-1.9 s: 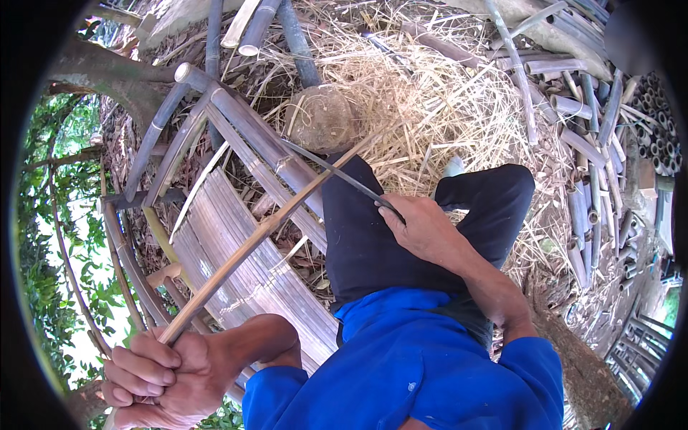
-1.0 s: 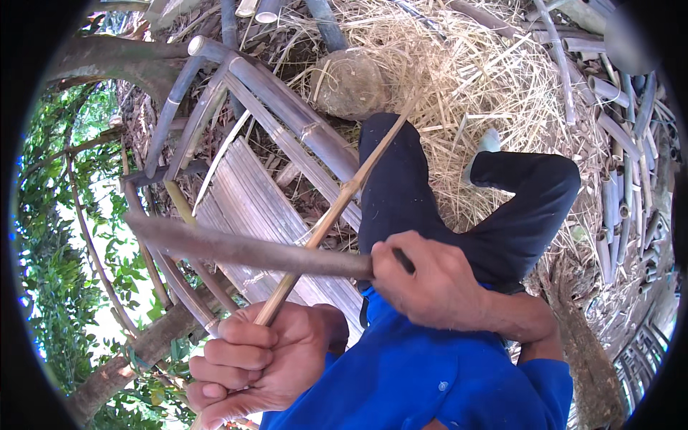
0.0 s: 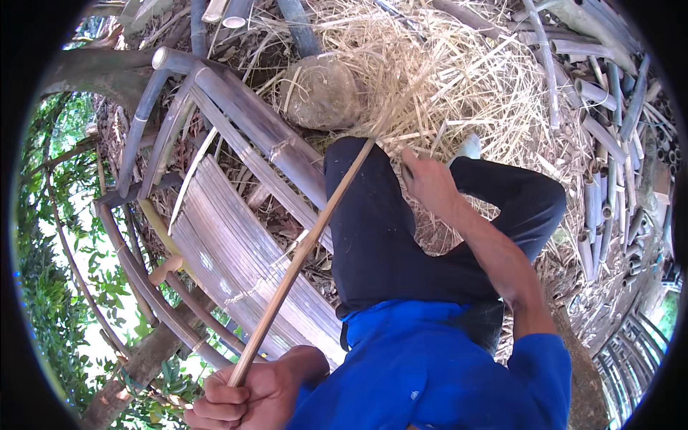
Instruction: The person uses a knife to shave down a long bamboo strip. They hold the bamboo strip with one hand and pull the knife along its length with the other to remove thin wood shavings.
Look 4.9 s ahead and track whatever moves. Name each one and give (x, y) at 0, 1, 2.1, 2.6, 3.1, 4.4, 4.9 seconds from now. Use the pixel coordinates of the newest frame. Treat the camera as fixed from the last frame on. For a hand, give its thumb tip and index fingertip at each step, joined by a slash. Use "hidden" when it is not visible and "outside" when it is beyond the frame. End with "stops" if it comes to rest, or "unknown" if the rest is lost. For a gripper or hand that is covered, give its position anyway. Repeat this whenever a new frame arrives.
long dark-bladed knife: (396, 157) (271, 344) (391, 168) (387, 114) (344, 277) (351, 206) (408, 127)
long thin bamboo strip: (314, 234) (297, 328) (312, 234) (292, 229) (294, 323) (346, 244) (296, 179)
left hand: outside outside outside/(235, 424) outside/(178, 416) outside outside/(292, 429) (250, 285)/(271, 251)
right hand: (403, 166)/(406, 157) (352, 354)/(355, 352) (390, 174)/(395, 167) (398, 136)/(404, 128) (364, 297)/(379, 287) (409, 228)/(411, 217) (414, 146)/(422, 137)

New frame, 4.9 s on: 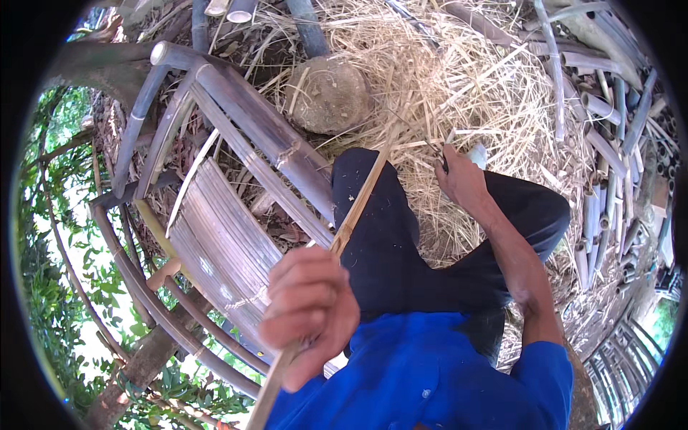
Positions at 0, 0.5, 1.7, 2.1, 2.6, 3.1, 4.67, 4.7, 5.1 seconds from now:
long dark-bladed knife: (432, 147) (323, 216) (234, 211) (280, 181) (296, 101) (342, 90) (293, 113) (313, 106) (358, 95)
long thin bamboo strip: (344, 234) (194, 347) (195, 324) (213, 254) (234, 144) (267, 141) (261, 152) stops
right hand: (438, 168)/(446, 158) (352, 244)/(361, 232) (308, 244)/(302, 235) (327, 200)/(329, 188) (331, 118)/(334, 112) (358, 99)/(359, 94) (334, 123)/(335, 115) (339, 119)/(339, 111) (367, 103)/(368, 98)

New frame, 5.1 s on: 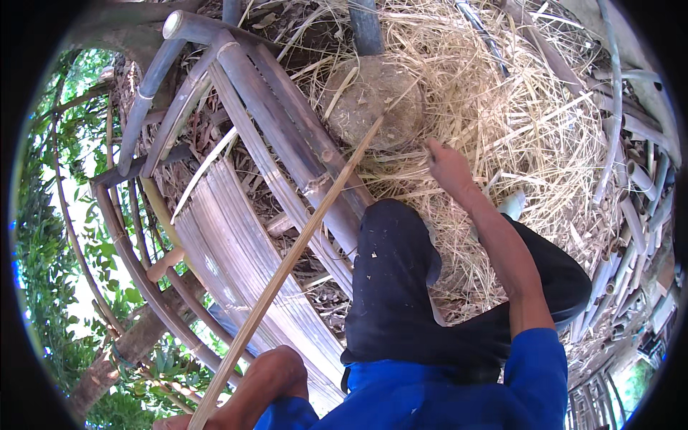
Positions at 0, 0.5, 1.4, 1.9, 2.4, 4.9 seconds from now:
long dark-bladed knife: (419, 140) (276, 244) (327, 158) (412, 126) (391, 159) (349, 365)
long thin bamboo strip: (290, 260) (269, 272) (269, 244) (257, 234) (268, 306) outside
right hand: (429, 155)/(431, 148) (357, 252)/(364, 240) (384, 191)/(384, 177) (420, 149)/(421, 138) (414, 195)/(420, 185) (371, 382)/(387, 382)

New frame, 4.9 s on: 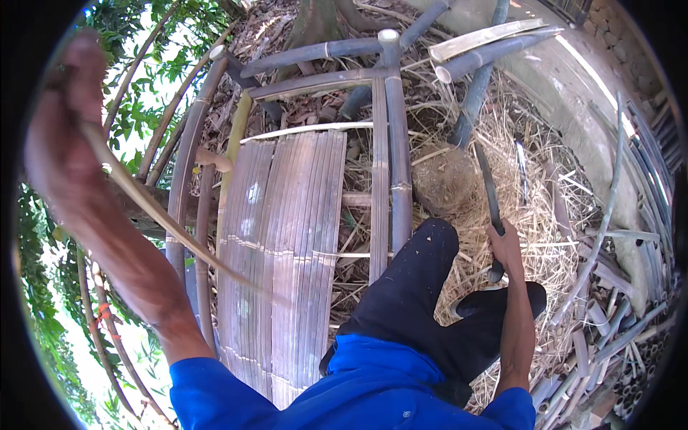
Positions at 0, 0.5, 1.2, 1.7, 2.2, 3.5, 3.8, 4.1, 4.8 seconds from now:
long dark-bladed knife: (491, 199) (468, 192) (482, 195) (354, 171) (340, 163) (380, 145) (384, 151) (375, 180) (386, 185)
long thin bamboo strip: (177, 231) (331, 196) (353, 192) (345, 226) (341, 221) (354, 230) (362, 239) (368, 234) (368, 234)
right hand: (488, 227)/(492, 233) (465, 222)/(471, 229) (477, 224)/(482, 227) (348, 201)/(361, 203) (337, 186)/(342, 190) (379, 164)/(384, 168) (386, 174)/(391, 175) (385, 198)/(390, 193) (398, 205)/(403, 198)

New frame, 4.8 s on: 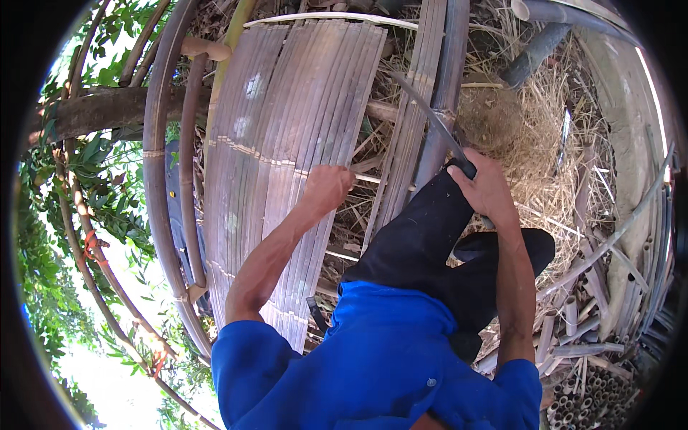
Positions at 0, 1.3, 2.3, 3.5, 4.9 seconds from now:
long dark-bladed knife: (443, 131) (601, 160) (610, 249) (590, 271) (613, 390)
long thin bamboo strip: (344, 177) (412, 98) (388, 198) (643, 333) (609, 393)
left hand: (345, 184)/(343, 179) (459, 88)/(455, 82) (180, 204)/(217, 175) unknown
right hand: (455, 169)/(462, 158) (587, 181)/(603, 165) (606, 254)/(592, 252) (563, 305)/(576, 285) (580, 403)/(594, 401)

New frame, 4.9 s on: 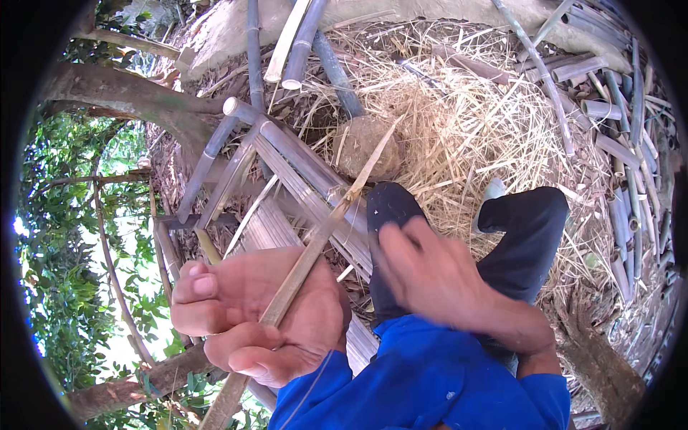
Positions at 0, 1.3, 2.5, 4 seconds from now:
long dark-bladed knife: (323, 224) (312, 186) (330, 123) (389, 179)
long thin bamboo strip: (328, 228) (321, 212) (337, 101) (272, 205)
left hand: (225, 373)/(262, 339) (231, 361)/(263, 327) (281, 148)/(307, 125) (110, 353)/(133, 320)
right hand: (394, 250)/(391, 230) (390, 231)/(385, 213) (377, 139)/(382, 134) (394, 185)/(399, 175)

